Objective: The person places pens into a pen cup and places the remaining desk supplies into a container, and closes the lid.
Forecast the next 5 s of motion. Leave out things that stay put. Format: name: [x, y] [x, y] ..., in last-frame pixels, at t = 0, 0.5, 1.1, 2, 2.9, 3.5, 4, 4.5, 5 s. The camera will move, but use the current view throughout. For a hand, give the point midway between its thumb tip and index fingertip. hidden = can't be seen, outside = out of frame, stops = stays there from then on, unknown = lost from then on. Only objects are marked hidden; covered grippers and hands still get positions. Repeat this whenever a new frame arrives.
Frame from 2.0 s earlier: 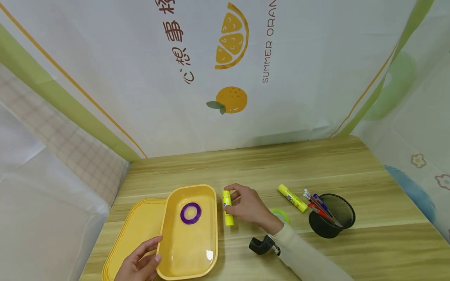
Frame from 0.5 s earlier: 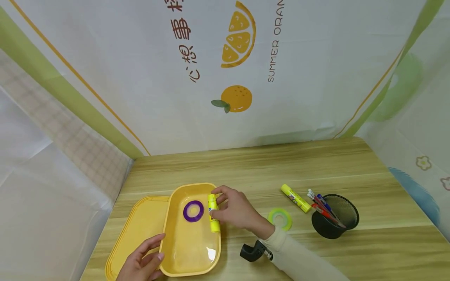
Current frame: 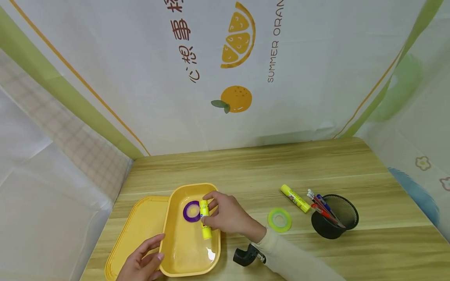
yellow glue stick: [205, 219] [198, 225] [189, 229] [183, 236] [176, 243] stops
right hand: [198, 212] [191, 219] [181, 224] [176, 232] [174, 231] [175, 223] [181, 217] [198, 211] [216, 207]

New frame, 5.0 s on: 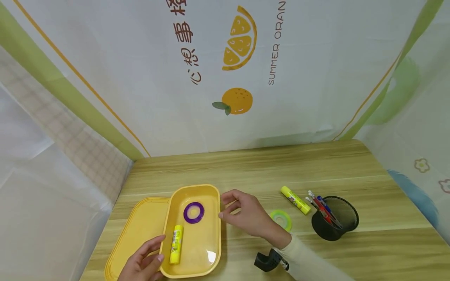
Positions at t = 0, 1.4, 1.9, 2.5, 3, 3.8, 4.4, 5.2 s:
green tape roll: [280, 221] [280, 221] [280, 222] [280, 220] [281, 221] [280, 218] [278, 211] [268, 204]
right hand: [216, 208] [272, 210] [276, 214] [278, 216] [274, 221] [274, 217] [273, 208] [263, 203]

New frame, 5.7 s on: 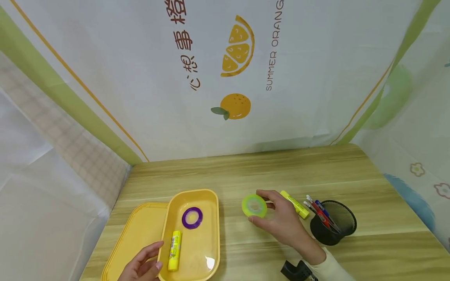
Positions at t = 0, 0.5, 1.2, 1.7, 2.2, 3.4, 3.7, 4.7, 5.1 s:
green tape roll: [255, 207] [241, 205] [216, 216] [208, 222] [198, 229] [188, 236] [188, 239] [191, 240] [194, 241]
right hand: [250, 206] [236, 204] [210, 215] [201, 221] [191, 228] [186, 244] [184, 245] [183, 243] [180, 231]

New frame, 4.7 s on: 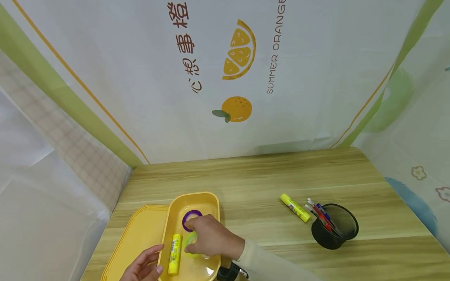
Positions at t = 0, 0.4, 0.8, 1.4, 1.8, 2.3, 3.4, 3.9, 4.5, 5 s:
right hand: [183, 246] [181, 234] [192, 225] [216, 214] [232, 210] [252, 206] [281, 200] stops

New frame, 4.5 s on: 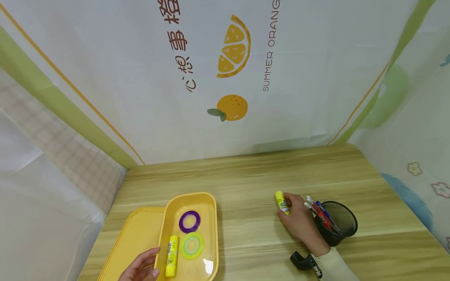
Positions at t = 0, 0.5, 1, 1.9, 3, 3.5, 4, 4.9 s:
yellow glue stick: [285, 208] [285, 206] [285, 205] [272, 202] [246, 204] [232, 209] [218, 215] [196, 234]
right hand: [278, 203] [279, 201] [280, 199] [269, 193] [242, 194] [228, 200] [213, 206] [189, 226]

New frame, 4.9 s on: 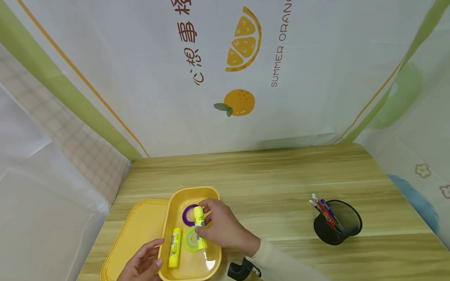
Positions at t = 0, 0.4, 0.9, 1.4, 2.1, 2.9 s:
yellow glue stick: [200, 228] [195, 236] [193, 242] [193, 244] [183, 247] [183, 247]
left hand: [161, 249] [162, 248] [161, 249] [161, 249] [161, 249] [152, 244]
right hand: [193, 220] [187, 229] [185, 235] [185, 236] [183, 232] [193, 222]

